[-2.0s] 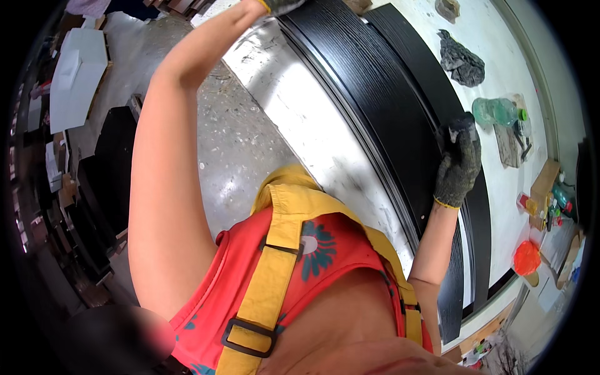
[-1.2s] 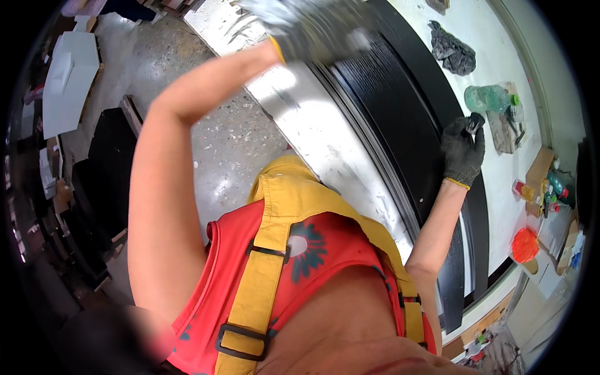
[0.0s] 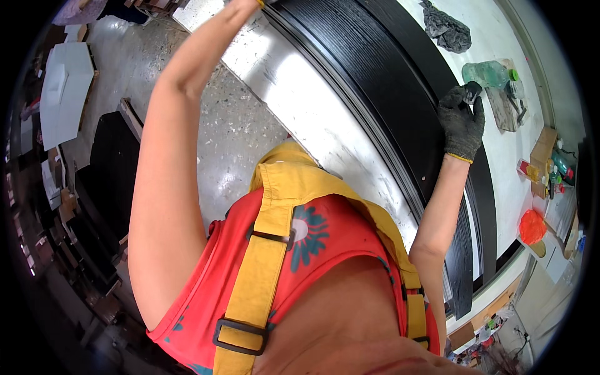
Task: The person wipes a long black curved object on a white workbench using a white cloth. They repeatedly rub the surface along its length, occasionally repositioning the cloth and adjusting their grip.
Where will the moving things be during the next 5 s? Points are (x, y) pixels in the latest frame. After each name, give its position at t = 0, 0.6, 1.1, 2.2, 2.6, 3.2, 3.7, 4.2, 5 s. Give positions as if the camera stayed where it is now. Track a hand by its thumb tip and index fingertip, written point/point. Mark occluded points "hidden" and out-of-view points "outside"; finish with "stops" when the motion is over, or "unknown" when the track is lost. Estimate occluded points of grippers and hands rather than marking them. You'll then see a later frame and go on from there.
white cloth rag: (331, 32) (345, 47) (349, 53) (336, 65) (281, 55) (290, 57) (301, 73) (295, 67) (295, 98)
small gray sandpaper piece: (472, 92) hidden hidden hidden hidden (384, 13) (417, 56) (424, 63) hidden
left hand: outside (394, 118)/(415, 107) (393, 120)/(416, 109) (364, 126)/(383, 117) (327, 84)/(345, 43) (321, 86)/(343, 48) (317, 81)/(334, 41) (307, 68)/(320, 29) (318, 84)/(341, 46)
right hand: (480, 102)/(472, 90) outside outside outside outside (369, 13)/(388, 9) (404, 53)/(421, 52) (419, 61)/(427, 72) (476, 246)/(475, 247)

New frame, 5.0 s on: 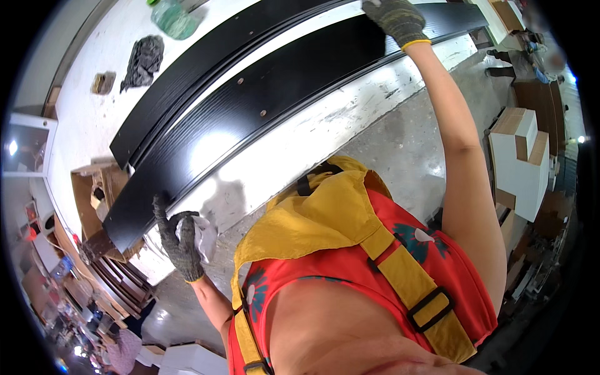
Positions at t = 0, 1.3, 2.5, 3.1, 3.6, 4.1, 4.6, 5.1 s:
white cloth rag: (202, 234) (397, 51) (392, 53) (397, 47) (393, 52) (394, 50) (391, 41) (389, 41)
small gray sandpaper piece: hidden outside hidden hidden hidden hidden (450, 31) (457, 31)
left hand: (189, 218)/(159, 198) (401, 58)/(402, 40) (400, 65)/(397, 51) (407, 61)/(402, 47) (400, 64)/(396, 48) (399, 59)/(392, 42) (398, 48)/(384, 31) (397, 49)/(381, 31)
right hand: (370, 3)/(372, 4) outside outside/(472, 4) (478, 4)/(480, 10) (472, 11)/(473, 15) (490, 26)/(488, 26) (443, 36)/(455, 24) (491, 27)/(492, 29)

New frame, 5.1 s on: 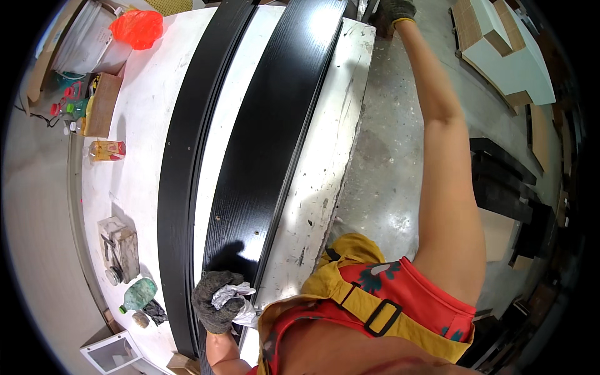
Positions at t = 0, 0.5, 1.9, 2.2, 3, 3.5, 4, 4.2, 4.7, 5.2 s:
white cloth rag: (235, 300) (238, 300) (234, 331) (234, 330) (234, 331) (234, 331) (243, 369) outside outside outside
small gray sandpaper piece: (314, 102) (326, 80) (303, 157) (303, 154) (299, 161) (285, 175) (267, 231) (242, 323) (236, 347) (234, 331)
left hand: (246, 302)/(228, 274) (242, 301)/(226, 268) (220, 323)/(207, 297) (221, 323)/(207, 296) (220, 322)/(207, 295) (223, 319)/(209, 295) outside/(204, 358) outside/(218, 372) outside outside
right hand: outside (327, 100)/(320, 78) (300, 158)/(302, 143) (301, 162)/(300, 144) (296, 179)/(291, 164) (283, 193)/(283, 173) (268, 236)/(256, 234) (251, 320)/(235, 318) (240, 348)/(230, 347) (241, 329)/(229, 335)

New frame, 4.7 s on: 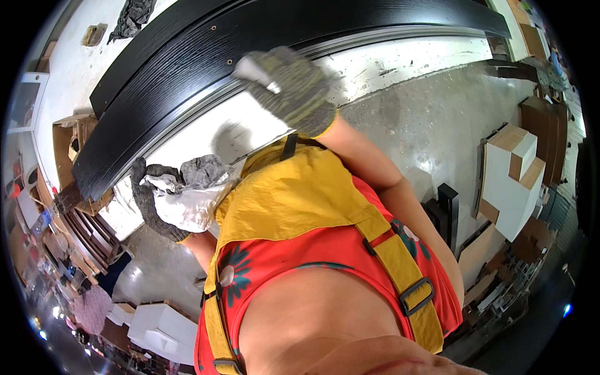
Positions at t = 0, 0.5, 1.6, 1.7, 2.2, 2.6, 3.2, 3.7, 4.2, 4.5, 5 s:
white cloth rag: (187, 197) (187, 206) (180, 220) (178, 222) (175, 225) (179, 222) (178, 224) (176, 227) (185, 222) (182, 221) (138, 193)
small gray sandpaper piece: (253, 71) (305, 40) (202, 82) (172, 101) (192, 89) (174, 109) (146, 126) (127, 139) (130, 142) (113, 166) outside
left hand: (138, 189)/(140, 163) (146, 191)/(150, 166) (150, 212)/(148, 192) (149, 216)/(147, 197) (150, 220)/(146, 204) (155, 216)/(153, 198) (156, 220)/(153, 204) (154, 221)/(151, 205) (164, 213)/(161, 198) (162, 211)/(158, 195) (125, 186)/(110, 169)
right hand: (249, 82)/(254, 60) (297, 55)/(289, 40) (198, 90)/(197, 70) (170, 107)/(165, 91) (193, 96)/(180, 80) (184, 117)/(161, 102) (86, 187)/(80, 176) (134, 140)/(117, 136) (137, 144)/(121, 137) (117, 166)/(110, 157) outside

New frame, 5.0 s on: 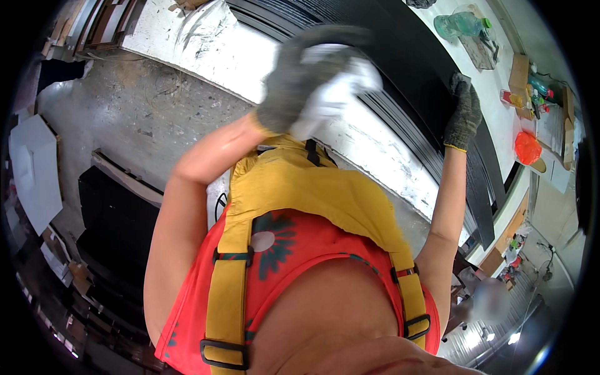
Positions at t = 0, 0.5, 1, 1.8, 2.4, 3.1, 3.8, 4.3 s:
white cloth rag: (336, 86) (349, 72) (284, 11) outside (331, 6) (340, 16) outside outside
small gray sandpaper piece: (459, 83) (460, 89) (460, 86) (461, 92) (459, 92) (462, 93) stops
left hand: (347, 68)/(355, 36) (380, 40)/(394, 29) (396, 47)/(407, 25) outside (425, 71)/(428, 52) (411, 78)/(429, 78) outside (371, 38)/(383, 22)
right hand: (466, 85)/(466, 77) (461, 94)/(461, 86) (464, 90)/(462, 82) (460, 96)/(461, 87) (461, 97)/(460, 86) (462, 102)/(465, 90) stops

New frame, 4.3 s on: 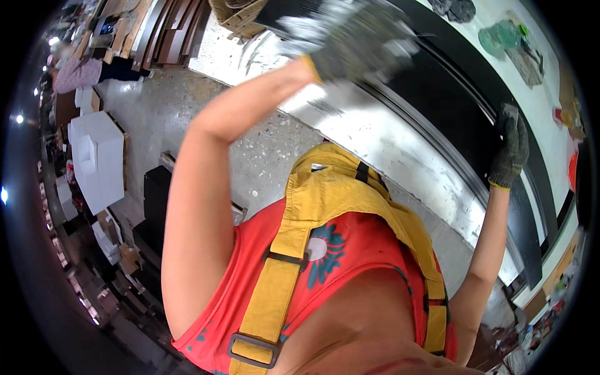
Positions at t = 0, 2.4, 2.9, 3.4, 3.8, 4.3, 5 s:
white cloth rag: (319, 30) (473, 130) (426, 93) (490, 166) (499, 198) (506, 242) (512, 224)
small gray sandpaper piece: (508, 114) outside (435, 4) (481, 52) (501, 83) (495, 69) (503, 71)
left hand: (404, 62)/(414, 43) outside outside/(433, 3) (478, 47)/(477, 45) (492, 86)/(500, 86) (489, 68)/(492, 69) (500, 66)/(501, 62)
right hand: (508, 121)/(511, 110) (496, 117)/(497, 111) (427, 83)/(444, 67) (510, 184)/(524, 185) (513, 198)/(525, 193) (538, 235)/(544, 242) (542, 214)/(542, 212)

